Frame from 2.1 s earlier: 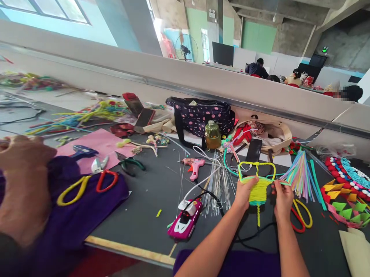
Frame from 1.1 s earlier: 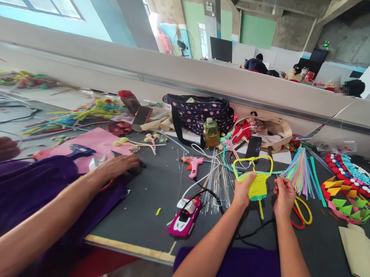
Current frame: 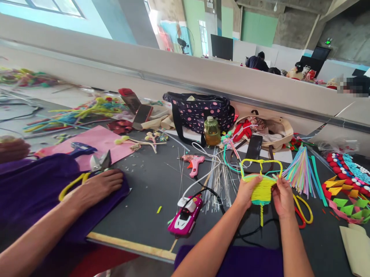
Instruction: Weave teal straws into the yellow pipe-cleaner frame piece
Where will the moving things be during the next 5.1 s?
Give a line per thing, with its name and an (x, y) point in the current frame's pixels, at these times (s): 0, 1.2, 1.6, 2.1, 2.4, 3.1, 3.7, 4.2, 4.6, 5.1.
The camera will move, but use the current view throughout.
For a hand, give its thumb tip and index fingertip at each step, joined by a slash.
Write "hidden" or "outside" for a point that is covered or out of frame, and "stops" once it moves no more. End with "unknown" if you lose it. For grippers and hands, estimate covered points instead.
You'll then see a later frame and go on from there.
right hand: (278, 178)/(276, 179) (283, 178)/(282, 179) (283, 178)/(283, 181) (282, 178)/(282, 178) (277, 177)/(278, 176) (275, 178)/(276, 176) (270, 181)/(269, 175) (273, 180)/(273, 181) (276, 179)/(277, 180) (277, 179)/(276, 181)

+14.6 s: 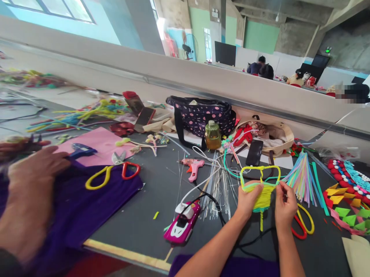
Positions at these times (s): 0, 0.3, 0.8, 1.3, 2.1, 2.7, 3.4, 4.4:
left hand: (264, 186)/(263, 185) (265, 187)/(264, 187) (267, 189)/(266, 189) (266, 188)/(264, 187) (263, 184)/(261, 183) (269, 191)/(267, 191) (267, 189)/(266, 188) (266, 187)/(264, 187)
right hand: (279, 189)/(280, 184) (281, 187)/(281, 183) (280, 187)/(281, 186) (283, 187)/(284, 189) (283, 188)/(283, 184) (278, 191)/(275, 187) (283, 187)/(283, 190) (286, 186)/(285, 190)

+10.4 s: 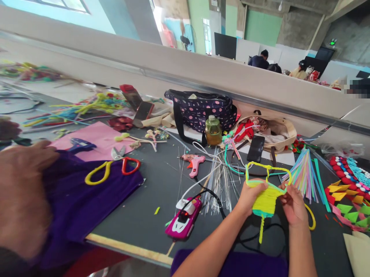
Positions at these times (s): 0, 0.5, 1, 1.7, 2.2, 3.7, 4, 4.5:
right hand: (286, 186)/(286, 188) (287, 182)/(287, 184) (283, 183)/(285, 186) (289, 184)/(288, 190) (288, 187)/(289, 193) (277, 184)/(272, 185) (279, 184)/(274, 185) (274, 185)/(274, 187)

